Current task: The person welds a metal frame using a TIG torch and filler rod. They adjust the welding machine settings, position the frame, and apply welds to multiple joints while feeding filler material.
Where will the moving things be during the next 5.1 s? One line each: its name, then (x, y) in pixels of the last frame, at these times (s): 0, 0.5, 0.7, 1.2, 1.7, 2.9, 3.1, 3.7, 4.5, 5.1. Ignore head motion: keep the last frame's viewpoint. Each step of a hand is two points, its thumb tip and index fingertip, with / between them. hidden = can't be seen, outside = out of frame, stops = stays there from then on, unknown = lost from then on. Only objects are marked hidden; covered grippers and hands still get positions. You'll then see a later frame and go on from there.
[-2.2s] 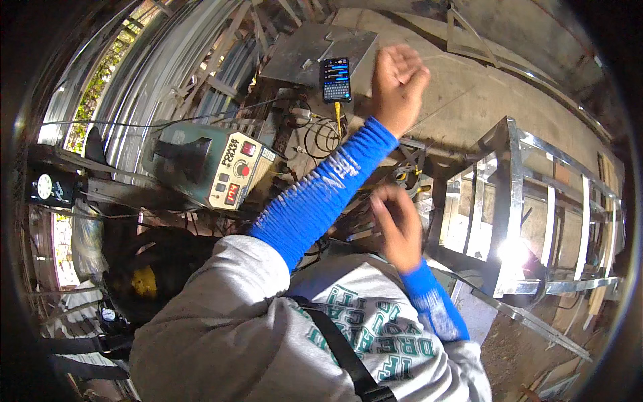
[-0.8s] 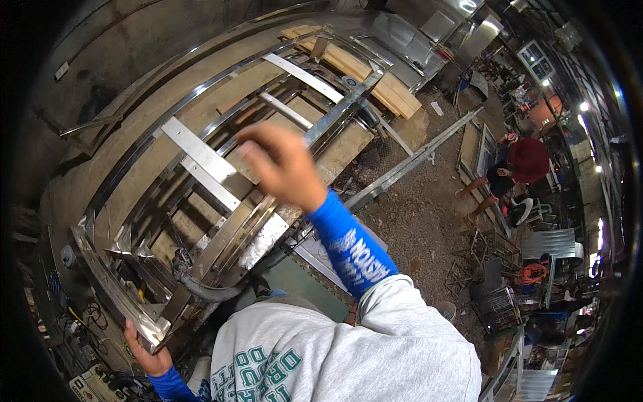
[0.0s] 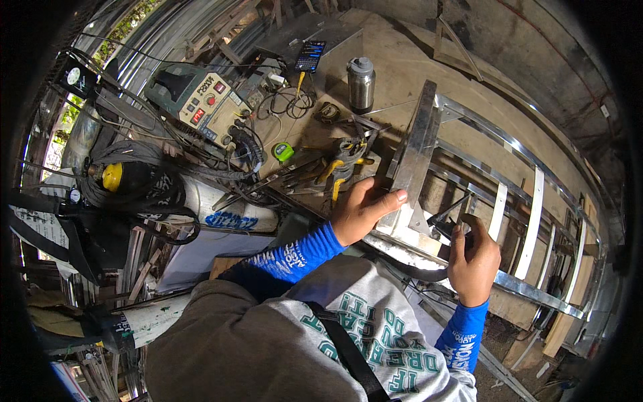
left hand: (401, 195)/(400, 194) (400, 190)/(397, 150) (400, 189)/(398, 149) (393, 191)/(398, 149) (393, 194)/(400, 155) (392, 200)/(416, 175) (395, 199)/(416, 168) (396, 203)/(420, 171) (394, 205)/(423, 181) (395, 203)/(421, 169)

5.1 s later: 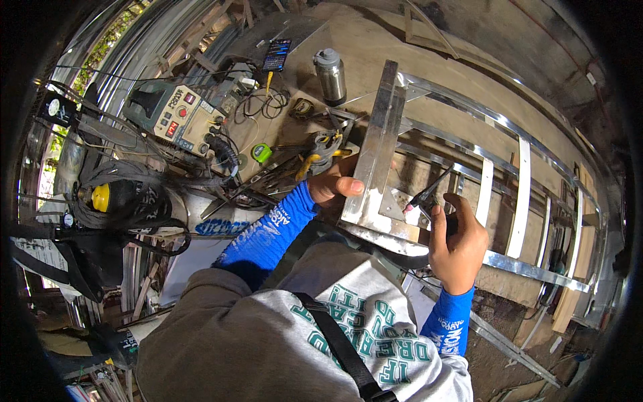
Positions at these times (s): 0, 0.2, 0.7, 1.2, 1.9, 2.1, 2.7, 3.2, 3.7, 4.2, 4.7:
left hand: (360, 191)/(390, 154) (359, 192)/(392, 161) (353, 189)/(387, 158) (346, 187)/(384, 164) (340, 186)/(378, 159) (343, 183)/(379, 155) (330, 178)/(362, 142) (336, 179)/(369, 148) (340, 178)/(374, 151) (351, 181)/(383, 156) (350, 182)/(383, 157)

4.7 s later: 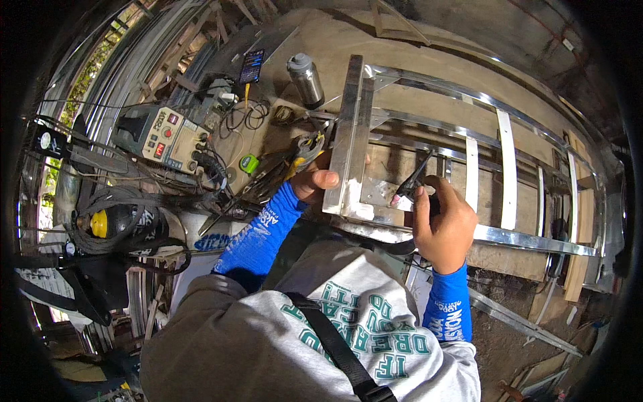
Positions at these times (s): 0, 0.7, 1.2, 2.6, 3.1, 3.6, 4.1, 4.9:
black TIG torch with pink nozzle: (412, 191) (414, 186) (410, 195) (524, 68) (497, 72) (511, 75) (506, 78) (518, 89)
left hand: (331, 181)/(363, 153) (332, 182)/(364, 157) (339, 183)/(371, 156) (376, 211)/(403, 159) (370, 209)/(407, 168) (247, 35)/(253, 48) (256, 69)/(250, 70) (265, 71)/(260, 69)
right hand: (423, 192)/(427, 186) (423, 193)/(427, 185) (422, 198)/(431, 169) (519, 86)/(513, 86) (487, 82)/(490, 82) (501, 87)/(502, 88) (498, 87)/(499, 92) (508, 103)/(510, 99)

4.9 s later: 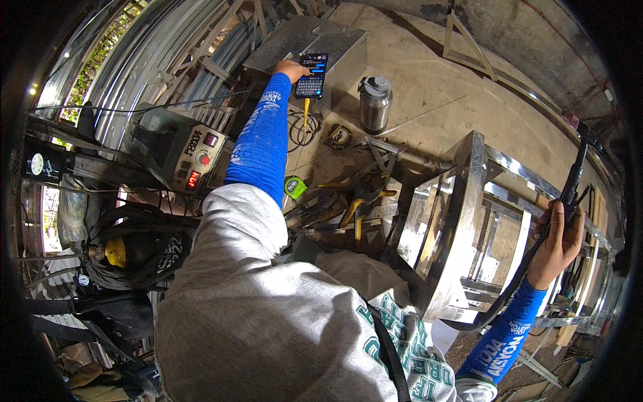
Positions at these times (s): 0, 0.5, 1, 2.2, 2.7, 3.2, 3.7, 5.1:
black TIG torch with pink nozzle: (569, 195) (568, 195) (570, 197) (569, 198) (567, 201) (566, 200) (566, 199) (512, 197)
left hand: (309, 73)/(302, 69) (306, 62)/(299, 65) (319, 75)/(298, 69) (323, 75)/(312, 76) (315, 65)/(313, 69) (305, 61)/(302, 67) (309, 67)/(302, 69) (384, 46)/(390, 21)
right hand: (558, 206)/(560, 198) (561, 205)/(562, 202) (561, 206)/(560, 207) (559, 212)/(559, 210) (557, 214)/(561, 207) (554, 213)/(558, 206) (554, 215)/(556, 207) (512, 216)/(526, 188)

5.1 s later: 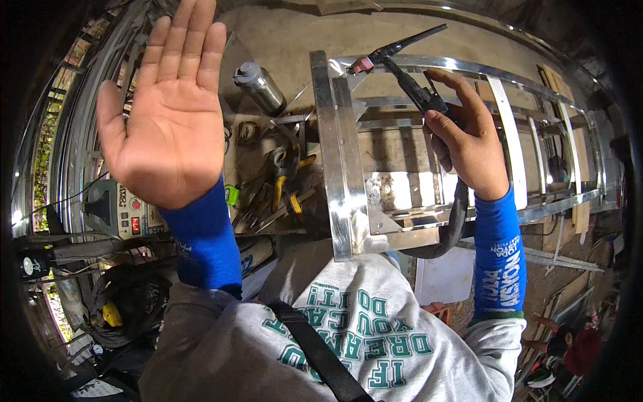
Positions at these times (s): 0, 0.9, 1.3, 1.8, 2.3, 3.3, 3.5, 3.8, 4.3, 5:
black TIG torch with pink nozzle: (417, 92) (416, 80) (416, 81) (430, 82) (431, 82) (433, 87) (432, 85) (434, 82) (426, 80) (428, 79)
left hand: (111, 72)/(162, 24) (159, 60)/(237, 3) (176, 53)/(248, 0) (208, 31)/outside unknown
right hand: (428, 113)/(431, 75) (444, 101)/(427, 57) (436, 105)/(423, 57) (450, 106)/(431, 59) (452, 107)/(432, 58) (452, 111)/(438, 58) (453, 110)/(436, 56) (454, 111)/(438, 57) (445, 95)/(432, 47) (444, 97)/(427, 51)

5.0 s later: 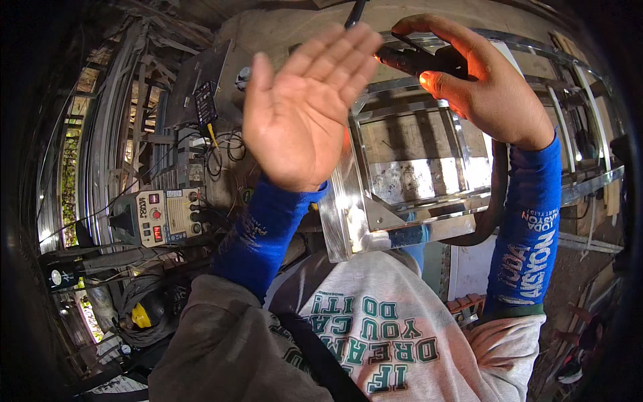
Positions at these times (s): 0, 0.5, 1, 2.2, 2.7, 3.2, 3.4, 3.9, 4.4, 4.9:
left hand: (245, 54)/(334, 24) (218, 80)/(286, 27) (219, 76)/(293, 26) (214, 83)/(279, 36) (224, 72)/(299, 31) (214, 82)/(282, 33) (213, 79)/(284, 32) (215, 78)/(282, 28) (250, 55)/(324, 25) (215, 89)/(269, 32)

